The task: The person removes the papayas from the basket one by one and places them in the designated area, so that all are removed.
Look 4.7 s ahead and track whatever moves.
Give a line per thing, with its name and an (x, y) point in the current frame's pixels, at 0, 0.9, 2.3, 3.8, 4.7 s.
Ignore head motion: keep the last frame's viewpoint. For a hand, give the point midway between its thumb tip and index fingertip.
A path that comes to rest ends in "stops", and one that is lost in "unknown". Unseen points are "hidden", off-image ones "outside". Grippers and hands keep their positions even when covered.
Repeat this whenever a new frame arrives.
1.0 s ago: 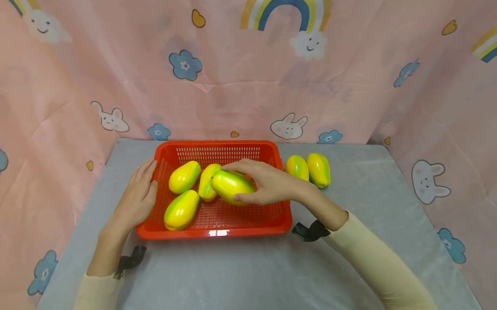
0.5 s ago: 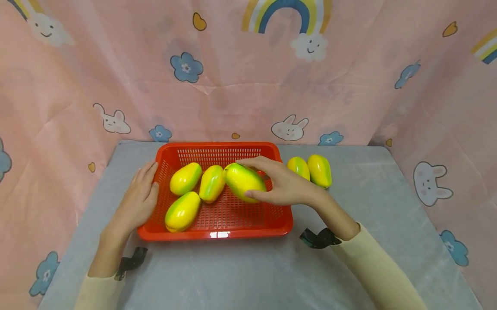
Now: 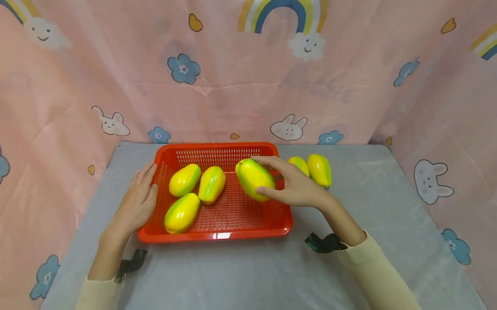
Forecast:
yellow-green papaya: (256, 179) (283, 171) (318, 163) (340, 163) (345, 165)
right hand: (261, 175) (292, 166) (327, 157) (349, 157) (353, 159)

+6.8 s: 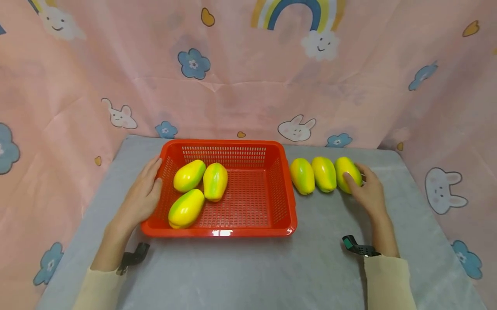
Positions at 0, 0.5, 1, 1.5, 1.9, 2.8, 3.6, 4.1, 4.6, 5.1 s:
right hand: (356, 169) (357, 168) (358, 167) (353, 162) (350, 163) (305, 164) (250, 174) (229, 175) (224, 173) (216, 171)

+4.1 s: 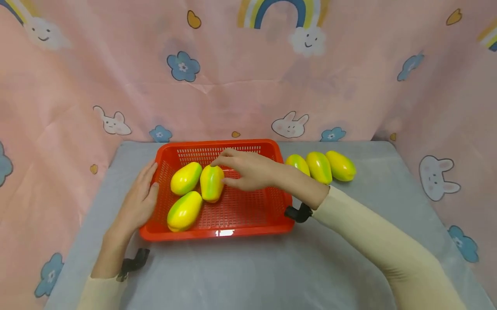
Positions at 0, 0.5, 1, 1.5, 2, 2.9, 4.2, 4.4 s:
yellow-green papaya: (212, 183) (211, 183) (215, 182) (215, 183) (217, 182) (230, 178) (289, 174) (297, 177)
right hand: (225, 175) (220, 173) (212, 172) (214, 176) (215, 177) (232, 175) (298, 168) (307, 171)

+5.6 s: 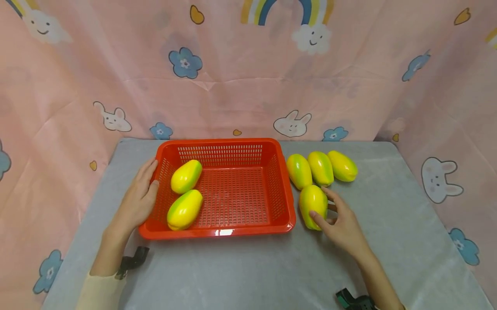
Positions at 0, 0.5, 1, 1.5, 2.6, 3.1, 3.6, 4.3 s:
yellow-green papaya: (313, 207) (311, 209) (311, 208) (310, 207) (303, 210) stops
right hand: (321, 199) (319, 201) (317, 200) (318, 199) (321, 195) (316, 193) (309, 183) (287, 172)

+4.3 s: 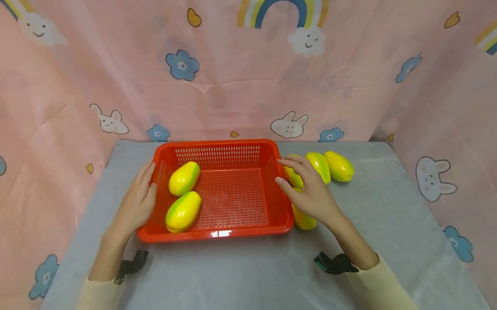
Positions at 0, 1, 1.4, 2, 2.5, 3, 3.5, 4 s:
right hand: (285, 172) (242, 174) (227, 180) (208, 187) (197, 193) (189, 209) (189, 216) (188, 214)

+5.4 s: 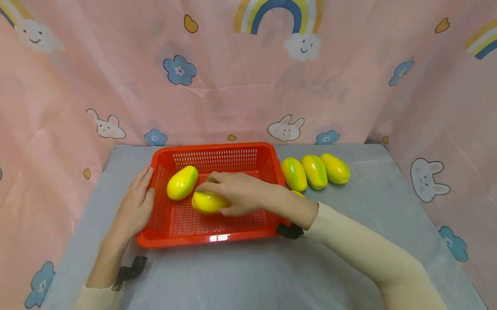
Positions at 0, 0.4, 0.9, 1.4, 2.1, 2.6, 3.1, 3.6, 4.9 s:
yellow-green papaya: (212, 201) (220, 192) (238, 185) (258, 180) (291, 179) (306, 184) (318, 190) (325, 200) (323, 207)
right hand: (217, 202) (224, 194) (243, 187) (263, 180) (301, 178) (317, 183) (328, 185) (333, 194) (333, 198)

